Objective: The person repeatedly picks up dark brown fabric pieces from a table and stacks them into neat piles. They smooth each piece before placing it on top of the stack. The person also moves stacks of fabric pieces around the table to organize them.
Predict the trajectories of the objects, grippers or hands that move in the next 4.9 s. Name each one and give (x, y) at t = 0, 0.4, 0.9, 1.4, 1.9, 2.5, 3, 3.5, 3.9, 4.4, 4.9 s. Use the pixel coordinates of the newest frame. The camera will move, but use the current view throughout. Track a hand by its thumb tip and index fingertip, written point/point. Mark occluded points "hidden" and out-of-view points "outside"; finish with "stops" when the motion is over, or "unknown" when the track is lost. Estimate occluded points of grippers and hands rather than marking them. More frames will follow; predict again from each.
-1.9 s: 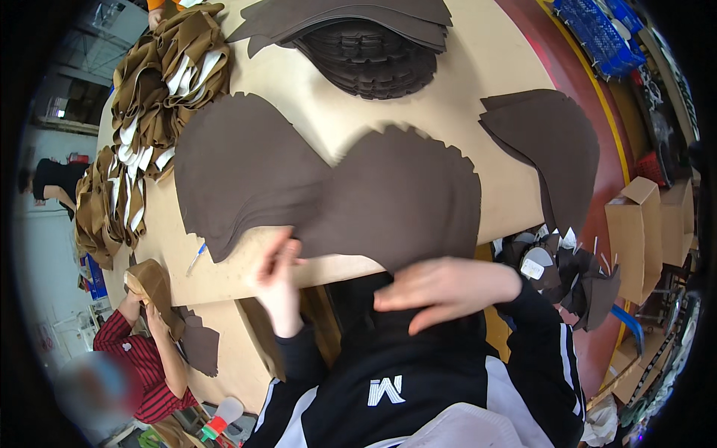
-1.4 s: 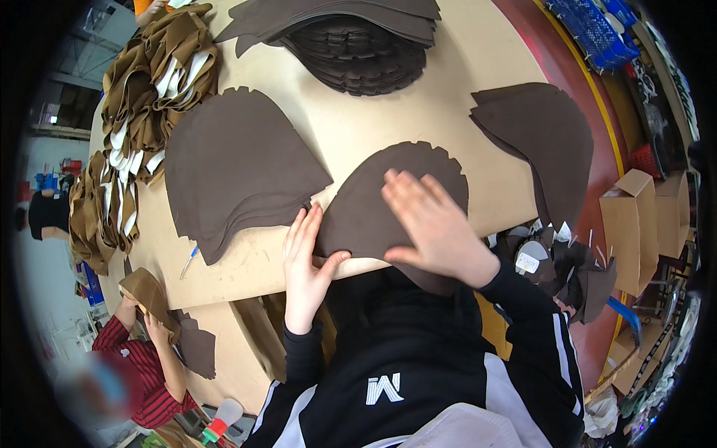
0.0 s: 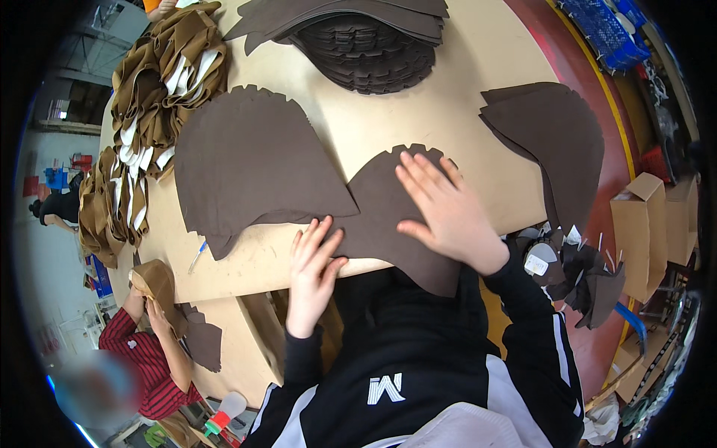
stack of dark brown fabric pieces: (252, 174) (252, 174) (252, 174) (257, 163) (260, 158) (296, 173) (357, 172) (295, 166) (311, 173) (329, 218) (328, 241)
dark brown fabric piece: (398, 215) (401, 209) (451, 202) (555, 140) stops
left hand: (340, 260)/(338, 231) (344, 260)/(337, 230) (389, 260)/(407, 240) (209, 220)/(194, 201) (209, 173)/(199, 178) (273, 259)/(207, 237) (319, 231)/(245, 175) (271, 239)/(193, 176) (293, 255)/(215, 193) (313, 263)/(245, 203) (303, 271)/(232, 224)
right hand: (399, 232)/(399, 174) (393, 280)/(366, 220) (470, 215)/(463, 193) (410, 171)/(400, 138) (297, 174)/(307, 119) (354, 193)/(350, 100) (378, 196)/(388, 79) (340, 206)/(345, 104) (362, 233)/(360, 129) (353, 240)/(362, 157) (354, 253)/(351, 190)

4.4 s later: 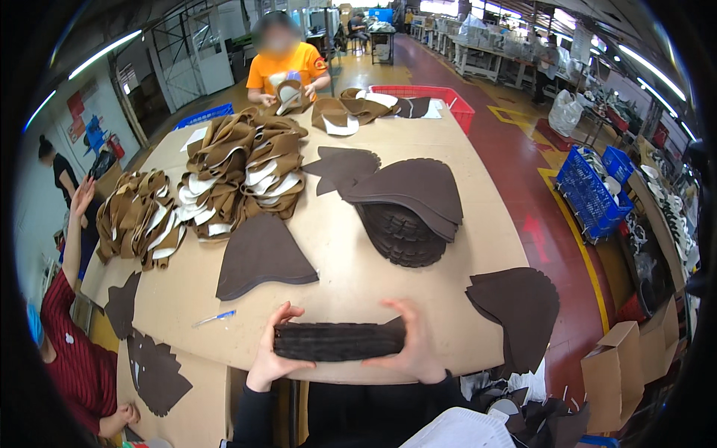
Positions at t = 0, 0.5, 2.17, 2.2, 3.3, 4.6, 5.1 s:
stack of dark brown fabric pieces: (338, 340) (331, 357) (256, 249) stops
stack of dark brown fabric pieces: (412, 193) (412, 193) (414, 196) (417, 196) (418, 332) stops
dark brown fabric piece: hidden hidden hidden hidden (432, 318) (414, 320) (411, 323)
left hand: (318, 366)/(286, 302) (309, 368)/(272, 311) (395, 246)/(402, 214) (407, 245)/(417, 212) (374, 339)/(368, 300) (351, 350)/(344, 329) (347, 346)/(343, 329)
right hand: (361, 355)/(389, 302) (357, 366)/(374, 320) (406, 343)/(402, 328) (405, 346)/(401, 330) (446, 329)/(440, 312) (393, 388)/(384, 341) (404, 351)/(407, 304)

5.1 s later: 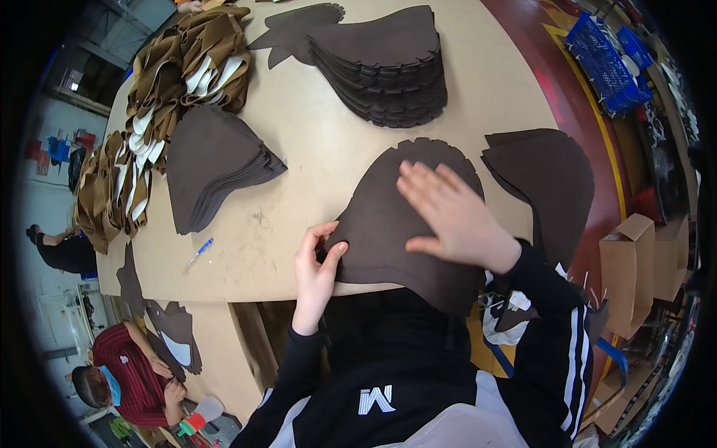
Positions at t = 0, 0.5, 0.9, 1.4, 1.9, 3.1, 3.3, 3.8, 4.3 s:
stack of dark brown fabric pieces: (412, 222) (412, 222) (412, 222) (412, 222) (412, 222) (415, 223) (418, 222) (416, 217) (421, 197)
dark brown fabric piece: (410, 216) (270, 223) (254, 232) stops
dark brown fabric piece: hidden (411, 218) (410, 217) (401, 216) (403, 237) (412, 223) (415, 222) (414, 216) (420, 195)
left hand: (342, 243)/(334, 223) (216, 262)/(202, 245) (340, 255)/(318, 223) (319, 249)/(311, 229) (300, 266)/(282, 241) (359, 300)/(337, 241) (361, 290)/(344, 239) (381, 288)/(361, 214) (367, 254)/(351, 176)
right hand: (411, 243)/(405, 180) (437, 251)/(425, 198) (403, 323)/(377, 269) (419, 360)/(388, 329) (385, 295)/(370, 234) (402, 326)/(381, 271) (425, 308)/(395, 277) (429, 304)/(415, 251) (442, 270)/(458, 216)

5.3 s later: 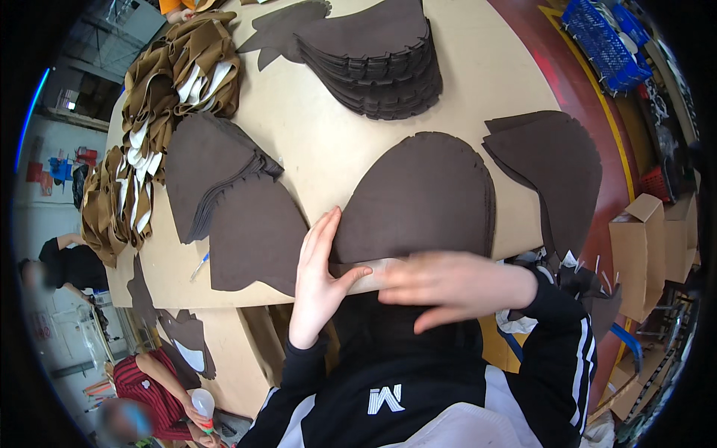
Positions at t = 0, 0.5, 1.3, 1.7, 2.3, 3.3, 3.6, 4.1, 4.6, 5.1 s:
dark brown fabric piece: (419, 204) (407, 213) (252, 237) (252, 237) (252, 237) hidden hidden hidden hidden hidden
dark brown fabric piece: hidden hidden (417, 208) (412, 215) (411, 215) (248, 236) (248, 236) hidden hidden hidden
dark brown fabric piece: hidden hidden hidden hidden hidden (417, 207) (413, 213) (261, 232) (249, 235) (249, 235)
dark brown fabric piece: hidden hidden hidden hidden hidden hidden hidden (411, 220) (406, 245) (406, 245)
left hand: (361, 266)/(336, 207) (319, 252)/(312, 227) (347, 245)/(332, 217) (338, 239)/(330, 218) (337, 238)/(328, 216) (347, 246)/(327, 220) (333, 250)/(322, 228) (243, 257)/(225, 239) (346, 263)/(328, 230) (343, 257)/(327, 242)
right hand: (422, 336)/(384, 289) (430, 350)/(399, 322) (427, 306)/(398, 256) (391, 237)/(393, 161) (394, 224)/(397, 157) (412, 337)/(387, 291) (417, 289)/(405, 233) (410, 243)/(412, 177) (423, 263)/(421, 201) (459, 231)/(451, 175)

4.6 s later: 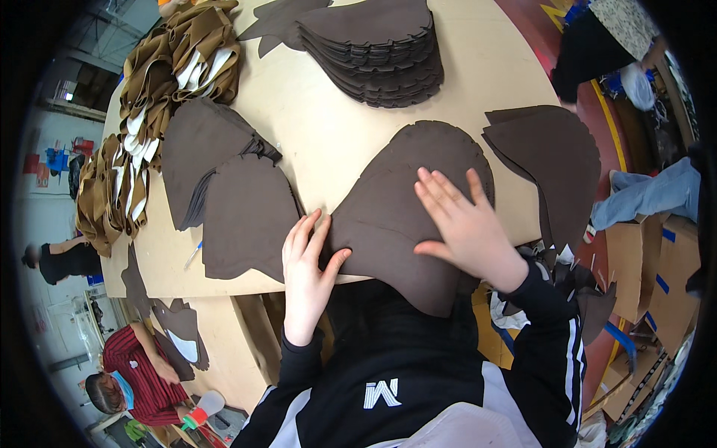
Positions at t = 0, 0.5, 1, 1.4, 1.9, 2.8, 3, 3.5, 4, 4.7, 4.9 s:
dark brown fabric piece: (403, 233) (404, 233) (253, 220) (243, 221) (243, 221) hidden hidden hidden hidden hidden hidden
dark brown fabric piece: hidden hidden (416, 197) (416, 197) (419, 193) (241, 217) (241, 217) (241, 217) hidden hidden hidden
dark brown fabric piece: hidden hidden hidden hidden hidden (419, 194) (420, 195) (368, 209) (245, 218) stops
dark brown fabric piece: hidden hidden hidden hidden hidden hidden hidden hidden (374, 210) (422, 192) (422, 188)
left hand: (343, 251)/(325, 217) (340, 244)/(324, 229) (193, 249)/(177, 237) (353, 234)/(319, 193) (353, 222)/(337, 203) (347, 229)/(331, 203) (345, 231)/(334, 210) (283, 233)/(277, 221) (192, 255)/(170, 246) (354, 221)/(340, 189) (353, 222)/(343, 193)
right hand: (420, 252)/(420, 189) (458, 217)/(451, 162) (439, 188)/(444, 135) (414, 322)/(378, 277) (430, 338)/(398, 282) (425, 275)/(409, 206) (415, 297)/(410, 233) (420, 214)/(427, 160) (430, 204)/(436, 156) (435, 171)/(443, 117) (399, 278)/(385, 212)

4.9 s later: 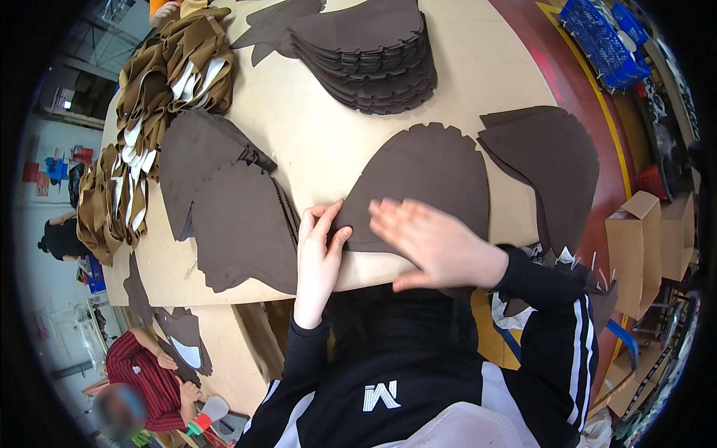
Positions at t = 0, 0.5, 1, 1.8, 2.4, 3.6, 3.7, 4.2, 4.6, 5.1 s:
dark brown fabric piece: (417, 194) (417, 192) (256, 221) hidden hidden hidden hidden hidden hidden hidden
dark brown fabric piece: hidden hidden (410, 206) (319, 204) (240, 219) hidden hidden hidden hidden hidden
dark brown fabric piece: hidden hidden hidden (428, 199) (416, 201) (235, 230) (235, 230) hidden hidden hidden
dark brown fabric piece: hidden hidden hidden hidden hidden (412, 203) (410, 203) (242, 226) (242, 226) hidden
dark brown fabric piece: hidden hidden hidden hidden hidden hidden hidden (407, 203) (417, 197) (247, 193)
left hand: (348, 229)/(337, 201) (342, 228)/(338, 205) (217, 264)/(194, 244) (235, 244)/(223, 233) (348, 235)/(332, 211) (333, 240)/(321, 218) (332, 240)/(321, 220) (192, 255)/(166, 249) (356, 234)/(335, 213) (189, 243)/(177, 234)
right hand: (395, 284)/(379, 219) (409, 331)/(378, 293) (399, 237)/(386, 183) (419, 322)/(384, 282) (411, 327)/(384, 273) (423, 306)/(400, 248) (433, 284)/(419, 222) (403, 231)/(398, 163) (426, 334)/(392, 275) (426, 205)/(423, 139)

